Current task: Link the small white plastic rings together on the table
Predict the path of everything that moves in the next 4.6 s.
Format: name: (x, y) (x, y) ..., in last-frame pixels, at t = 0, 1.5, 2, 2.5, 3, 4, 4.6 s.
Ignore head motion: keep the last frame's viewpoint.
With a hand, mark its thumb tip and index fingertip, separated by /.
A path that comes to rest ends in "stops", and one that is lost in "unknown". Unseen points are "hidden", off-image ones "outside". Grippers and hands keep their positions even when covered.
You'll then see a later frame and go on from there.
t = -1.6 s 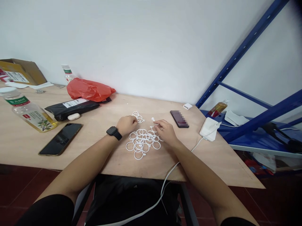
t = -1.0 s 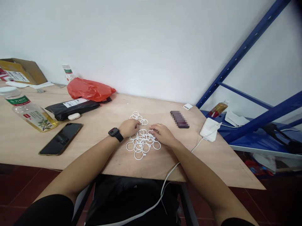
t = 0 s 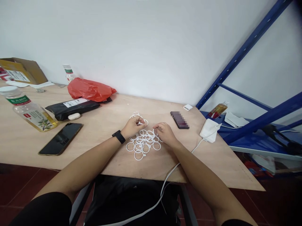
white plastic ring: (155, 131) (149, 132) (153, 131) (153, 130) (153, 130) (150, 129) (150, 132)
left hand: (147, 125)/(143, 123) (143, 129)/(147, 133) (138, 123)/(142, 121) (148, 128)/(150, 124) (150, 131)/(152, 128) (149, 130)/(151, 129) (148, 132)/(150, 130)
right hand: (157, 129)/(153, 129) (150, 131)/(149, 131) (156, 130)/(153, 128) (156, 128)/(152, 127) (154, 127)/(151, 125) (151, 130)/(148, 130) (152, 131)/(147, 130)

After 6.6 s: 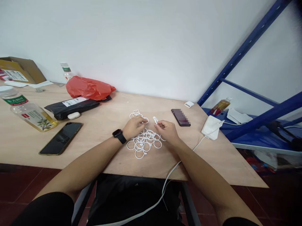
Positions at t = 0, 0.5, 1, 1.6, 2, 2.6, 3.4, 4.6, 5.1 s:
white plastic ring: hidden hidden (148, 126) (152, 128) (152, 128) (153, 131) hidden hidden hidden
white plastic ring: hidden hidden hidden hidden hidden hidden (152, 127) (153, 131) (148, 122)
left hand: (144, 124)/(148, 123) (144, 130)/(148, 131) (146, 123)/(147, 124) (150, 129)/(150, 129) (151, 130)/(150, 129) (153, 132)/(151, 134) (148, 129)/(150, 126) (154, 133)/(151, 134) (149, 124)/(148, 124)
right hand: (155, 125)/(154, 124) (153, 128)/(150, 125) (154, 129)/(149, 125) (154, 129)/(152, 126) (155, 129)/(152, 127) (158, 129)/(152, 130) (156, 130)/(154, 130) (155, 132)/(153, 132) (157, 126)/(154, 120)

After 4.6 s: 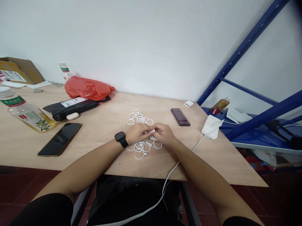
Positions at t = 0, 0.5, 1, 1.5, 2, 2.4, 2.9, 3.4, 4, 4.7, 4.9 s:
white plastic ring: (153, 131) (148, 122) hidden hidden hidden hidden hidden hidden hidden hidden hidden
white plastic ring: hidden hidden (147, 133) (149, 128) (151, 129) (153, 129) (141, 121) hidden hidden hidden hidden
white plastic ring: hidden hidden hidden hidden hidden hidden (164, 136) (163, 133) (154, 126) (152, 126) (152, 128)
left hand: (153, 133)/(151, 134) (148, 124)/(147, 124) (145, 132)/(147, 132) (150, 129)/(151, 129) (151, 130)/(151, 130) (153, 132)/(152, 132) (143, 124)/(142, 118) (150, 134)/(151, 131) (153, 133)/(154, 126) (151, 128)/(149, 129) (152, 129)/(150, 129)
right hand: (155, 132)/(153, 132) (156, 126)/(153, 120) (155, 126)/(151, 124) (153, 129)/(149, 126) (153, 130)/(150, 128) (156, 130)/(152, 130) (164, 128)/(158, 125) (165, 131)/(164, 131) (156, 125)/(157, 123) (154, 128)/(151, 125) (153, 129)/(151, 127)

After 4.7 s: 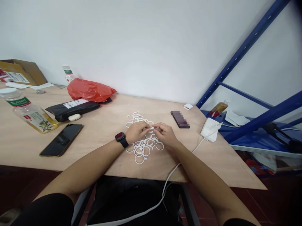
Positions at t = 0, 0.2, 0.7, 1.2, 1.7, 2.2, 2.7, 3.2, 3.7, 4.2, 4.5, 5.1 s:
white plastic ring: (152, 128) (152, 130) (153, 131) (154, 130) (143, 125) hidden hidden hidden hidden hidden hidden hidden
white plastic ring: hidden hidden hidden hidden (154, 136) (153, 135) (152, 132) (151, 129) (151, 130) (153, 134) (153, 133) (144, 125)
left hand: (152, 129)/(149, 130) (152, 131)/(150, 131) (153, 132)/(151, 132) (153, 132)/(151, 133) (146, 128)/(147, 125) (149, 137)/(149, 137) (147, 125)/(148, 123) (151, 129)/(149, 132) (151, 129)/(147, 132) (154, 137)/(148, 140) (155, 137)/(150, 140) (148, 128)/(147, 126)
right hand: (154, 129)/(152, 127) (154, 130)/(151, 129) (155, 131)/(151, 129) (158, 129)/(153, 128) (158, 130)/(152, 130) (153, 134)/(154, 135) (154, 132)/(154, 135) (152, 130)/(150, 130) (152, 130)/(148, 127) (158, 133)/(149, 132) (158, 131)/(149, 128) (158, 135)/(156, 136)

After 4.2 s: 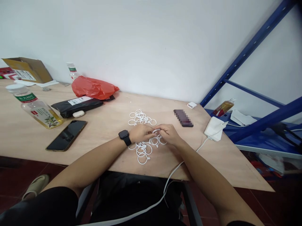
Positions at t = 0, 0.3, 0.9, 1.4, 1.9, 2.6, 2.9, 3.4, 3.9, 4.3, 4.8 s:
white plastic ring: (156, 131) (156, 130) (146, 123) hidden hidden hidden hidden hidden hidden hidden hidden
white plastic ring: hidden hidden (158, 135) (157, 133) (153, 128) (153, 129) (153, 130) (151, 129) (154, 122) hidden hidden
white plastic ring: (163, 140) (163, 140) (163, 140) (163, 140) (163, 140) (163, 140) (163, 140) (163, 140) (163, 140) (163, 140) (157, 131)
left hand: (157, 134)/(151, 137) (158, 135)/(152, 138) (151, 126)/(150, 123) (154, 133)/(155, 132) (151, 126)/(153, 124) (153, 126)/(153, 126) (153, 126)/(152, 127) (148, 127)/(151, 127) (148, 125)/(153, 123) (146, 137)/(149, 138) (154, 131)/(156, 131)
right hand: (161, 131)/(152, 130) (160, 129)/(152, 126) (160, 133)/(159, 134) (159, 130)/(158, 131) (156, 127)/(156, 126) (155, 128)/(155, 126) (155, 129)/(154, 127) (154, 129)/(153, 128) (156, 127)/(154, 125) (161, 133)/(157, 131) (157, 130)/(156, 130)

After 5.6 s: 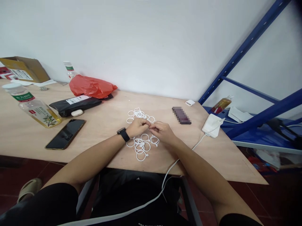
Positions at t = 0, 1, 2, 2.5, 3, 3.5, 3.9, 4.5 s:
white plastic ring: (151, 127) (163, 117) stops
white plastic ring: hidden (153, 129) (151, 128) (151, 124) (155, 124) (158, 122) (160, 121) (160, 121)
white plastic ring: hidden hidden hidden hidden (146, 136) (149, 127) (152, 130) (154, 133)
left hand: (147, 126)/(152, 128) (151, 127)/(151, 128) (148, 126)/(152, 126) (145, 124)/(153, 122) (144, 132)/(146, 133) (148, 124)/(148, 123) (153, 128)/(150, 130) (155, 132)/(150, 133)
right hand: (150, 129)/(149, 130) (154, 124)/(152, 125) (152, 127)/(151, 128) (153, 126)/(154, 127) (155, 124)/(153, 124) (153, 126)/(152, 128) (154, 128)/(152, 129) (158, 131)/(155, 133)

